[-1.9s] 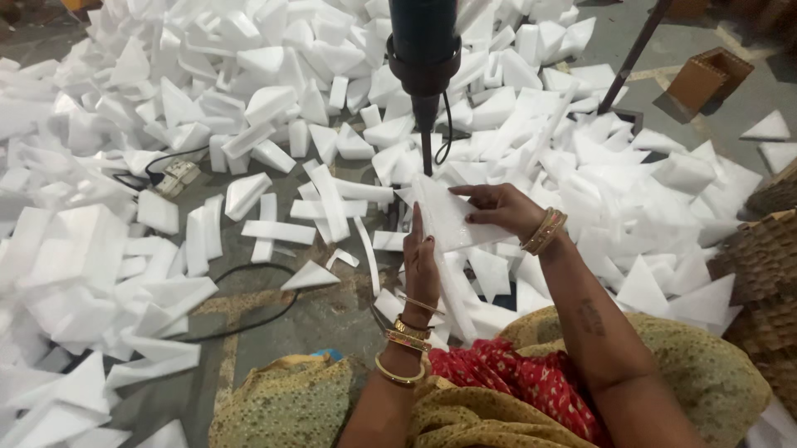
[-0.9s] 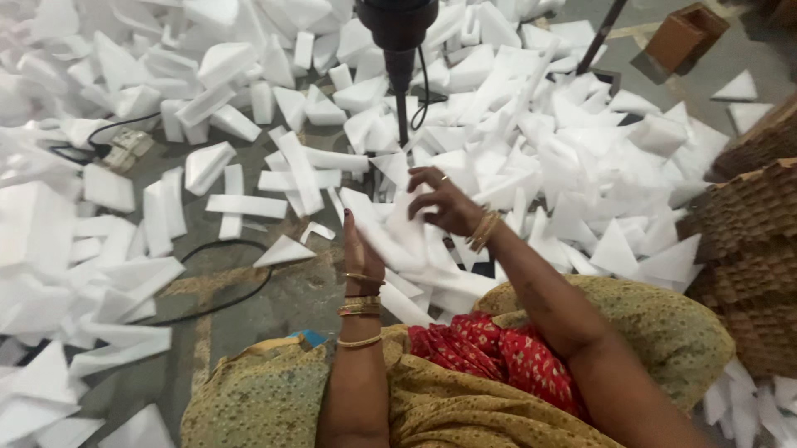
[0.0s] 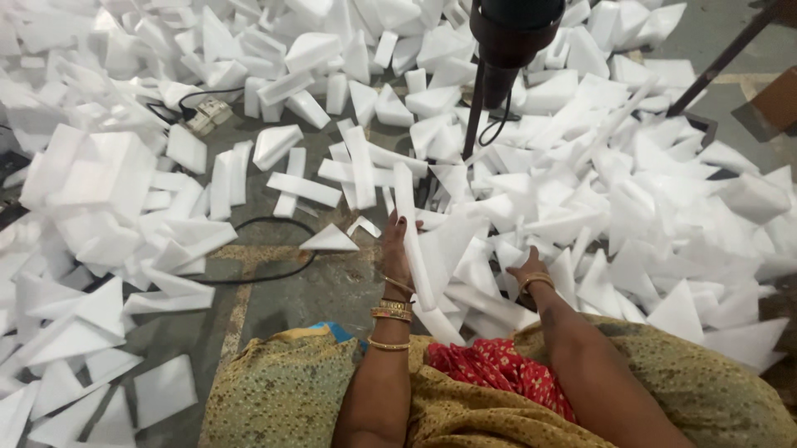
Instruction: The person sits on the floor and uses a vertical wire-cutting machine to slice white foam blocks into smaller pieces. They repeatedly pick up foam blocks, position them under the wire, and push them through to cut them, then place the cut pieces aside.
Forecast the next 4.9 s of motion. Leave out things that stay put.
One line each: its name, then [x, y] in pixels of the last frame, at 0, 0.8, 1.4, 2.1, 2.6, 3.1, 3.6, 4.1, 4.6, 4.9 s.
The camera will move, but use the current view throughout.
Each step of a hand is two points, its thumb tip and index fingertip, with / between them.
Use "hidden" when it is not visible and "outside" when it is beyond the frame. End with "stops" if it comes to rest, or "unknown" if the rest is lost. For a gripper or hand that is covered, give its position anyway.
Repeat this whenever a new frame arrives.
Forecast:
white foam strip: [413, 236] [426, 254] [433, 243] [437, 248] [445, 249] [459, 218] [467, 225] [450, 260] [443, 263] [348, 233]
white foam triangle: [445, 249] [451, 265] [457, 274] [460, 273] [472, 275] [485, 248] [493, 247] [484, 274] [471, 282] [373, 257]
white foam triangle: [511, 253] [475, 193] [435, 230] [468, 225] [476, 226] [485, 188] [500, 191] [481, 221] [477, 234] [355, 206]
left hand: [403, 220]/[402, 206] [425, 232]/[415, 222] [425, 230]/[429, 215] [432, 230]/[432, 212] [442, 231]/[440, 206] [466, 211]/[462, 183] [463, 198]/[458, 167] [450, 230]/[445, 198] [452, 247]/[441, 207] [316, 224]/[322, 218]
right hand: [506, 270]/[533, 244] [480, 213]/[495, 197] [450, 250]/[447, 215] [476, 225]/[472, 196] [485, 225]/[478, 212] [502, 188]/[494, 163] [511, 187]/[505, 162] [491, 216]/[478, 180] [473, 225]/[462, 185] [494, 206]/[493, 193]

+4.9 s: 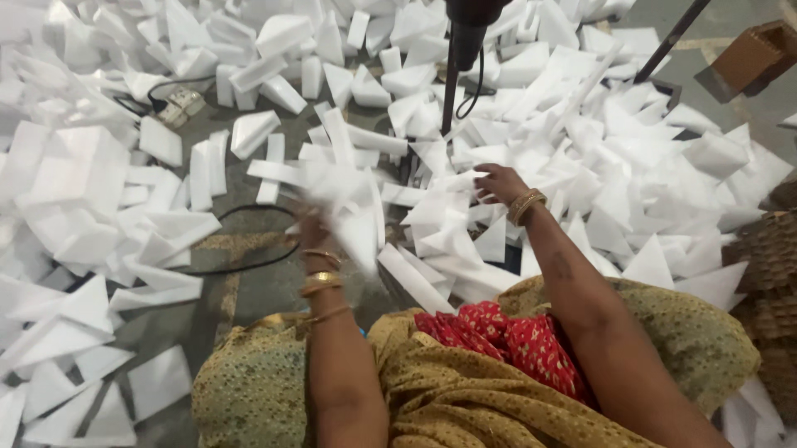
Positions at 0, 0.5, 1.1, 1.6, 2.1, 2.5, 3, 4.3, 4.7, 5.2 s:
white foam strip: [415, 279] [415, 279] [410, 290] [406, 252] [353, 219] outside [343, 230] [416, 249] [427, 241] [464, 170]
white foam triangle: hidden hidden hidden [451, 217] [440, 187] [432, 195] [423, 179] [433, 211] [445, 206] [474, 130]
left hand: [301, 206]/[307, 200] [338, 209]/[335, 207] [419, 279]/[383, 280] [413, 247]/[399, 239] [347, 193]/[315, 190] outside [342, 195]/[331, 174] [405, 216]/[397, 192] [410, 208]/[408, 186] [440, 110]/[463, 106]
right hand: [476, 182]/[474, 170] [461, 255]/[478, 260] [450, 273]/[463, 272] [464, 231]/[469, 233] [461, 193]/[464, 184] [451, 200]/[455, 190] [447, 195]/[442, 175] [440, 209]/[429, 188] [448, 201]/[439, 179] [487, 116]/[477, 94]

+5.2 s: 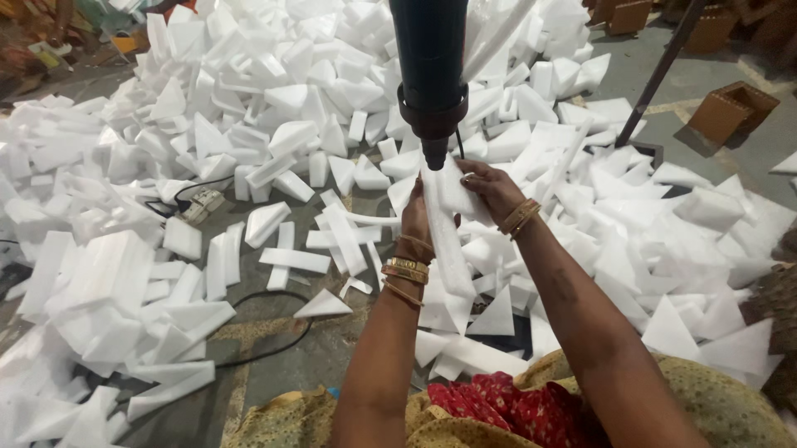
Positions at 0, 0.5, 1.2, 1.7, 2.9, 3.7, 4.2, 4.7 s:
white foam strip: [445, 236] [426, 299] [382, 281] [355, 278] [387, 300] [404, 300] [411, 296] [435, 248]
white foam triangle: [457, 195] [441, 261] [407, 289] [402, 300] [420, 316] [440, 312] [445, 308] [474, 256]
white foam triangle: hidden hidden hidden hidden [421, 251] [417, 264] [423, 259] [451, 211]
left hand: [423, 183]/[444, 176] [410, 264]/[412, 247] [369, 282]/[379, 274] [346, 284]/[349, 276] [380, 287]/[373, 265] [398, 292]/[387, 257] [406, 287]/[397, 251] [420, 221]/[423, 194]
right hand: [466, 183]/[455, 165] [446, 253]/[435, 228] [421, 288]/[418, 279] [433, 269]/[431, 257] [437, 252]/[433, 238] [435, 262]/[422, 240] [444, 262]/[431, 241] [468, 214]/[459, 192]

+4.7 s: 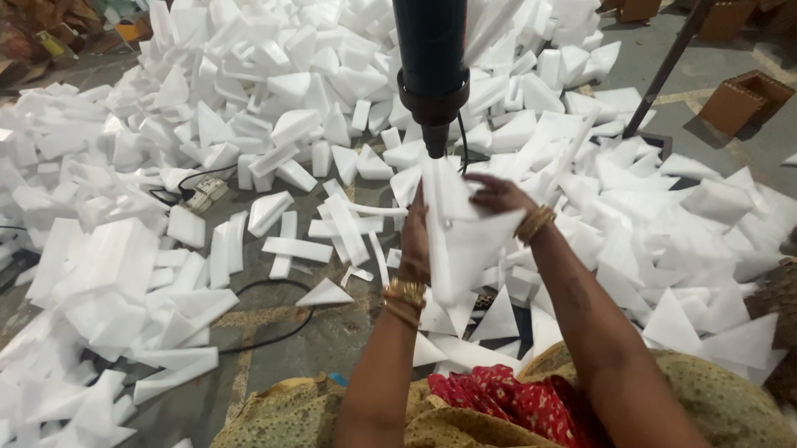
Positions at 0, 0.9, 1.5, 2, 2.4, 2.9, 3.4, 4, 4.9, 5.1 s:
white foam strip: [438, 233] [419, 284] [338, 269] hidden hidden hidden hidden hidden hidden hidden
white foam triangle: [478, 241] [454, 296] [368, 295] hidden hidden hidden hidden hidden hidden hidden
white foam triangle: [456, 195] [437, 243] [355, 241] hidden hidden hidden hidden hidden hidden hidden
white foam strip: [406, 254] [406, 254] [406, 254] [406, 254] [406, 254] [406, 254] [379, 263] [379, 258] [386, 268] [402, 276]
white foam triangle: hidden hidden hidden hidden [490, 314] [486, 317] [458, 246] [417, 231] [410, 253] [423, 269]
left hand: [423, 204]/[427, 177] [412, 269]/[404, 230] [262, 261]/[242, 254] [289, 274]/[275, 269] [384, 295]/[375, 284] [389, 291]/[381, 285] [389, 277]/[383, 265] [412, 249]/[407, 262] [398, 256]/[406, 261] [398, 256]/[405, 262]
right hand: [473, 199]/[465, 176] [451, 245]/[437, 218] [450, 230]/[444, 223] [475, 301]/[477, 286] [484, 307]/[496, 277] [486, 314]/[500, 276] [466, 259]/[483, 244] [416, 257]/[419, 230] [411, 269]/[412, 241] [412, 268]/[415, 241]

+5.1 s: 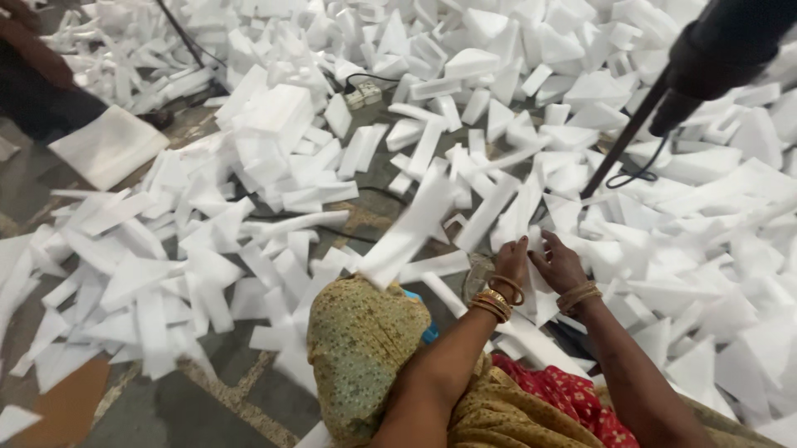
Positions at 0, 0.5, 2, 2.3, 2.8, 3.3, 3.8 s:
white foam strip: [533, 255] [504, 247] [546, 266] [576, 242] [588, 255] [556, 276] [505, 254]
white foam triangle: [542, 261] [574, 243] [586, 247] [610, 212] [642, 226] [605, 251] [536, 277]
left hand: [522, 238]/[521, 247] [499, 234]/[506, 226] [549, 252]/[553, 219] [577, 216]/[590, 195] [596, 225]/[602, 198] [561, 256]/[565, 226] [504, 231]/[510, 229]
right hand: [530, 255]/[543, 233] [601, 235]/[622, 209] [590, 246]/[592, 218] [623, 215]/[627, 190] [649, 225]/[651, 197] [610, 249]/[610, 218] [560, 275]/[556, 260]

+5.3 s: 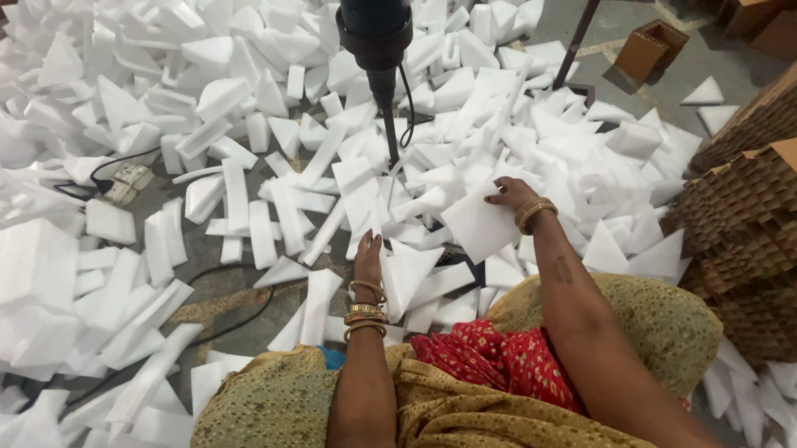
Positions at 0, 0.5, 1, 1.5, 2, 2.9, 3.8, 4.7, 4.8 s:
white foam strip: [382, 261] [383, 259] [390, 267] [391, 271] [401, 275] [418, 283] [387, 255] [396, 263] [392, 260]
white foam triangle: [408, 271] [407, 276] [414, 287] [414, 294] [421, 302] [433, 316] [414, 274] [422, 281] [417, 282]
square white foam piece: [482, 224] [519, 274] [502, 270] [509, 291] [176, 362] hidden hidden hidden hidden
white foam triangle: hidden hidden hidden hidden hidden [492, 246] [448, 203] [405, 237] [406, 233]
left hand: [378, 237]/[371, 230] [381, 239]/[374, 232] [391, 250]/[382, 243] [394, 255]/[384, 253] [401, 279]/[386, 274] [426, 275]/[415, 266] [384, 240]/[377, 233] [390, 251]/[386, 235] [386, 248]/[381, 233]
right hand: [484, 200]/[493, 184] [519, 247]/[519, 240] [483, 256]/[483, 233] [514, 267]/[508, 249] [262, 261]/[236, 225] [498, 284]/[507, 279] [456, 202]/[461, 200] [416, 246]/[413, 218] [418, 238]/[414, 215]

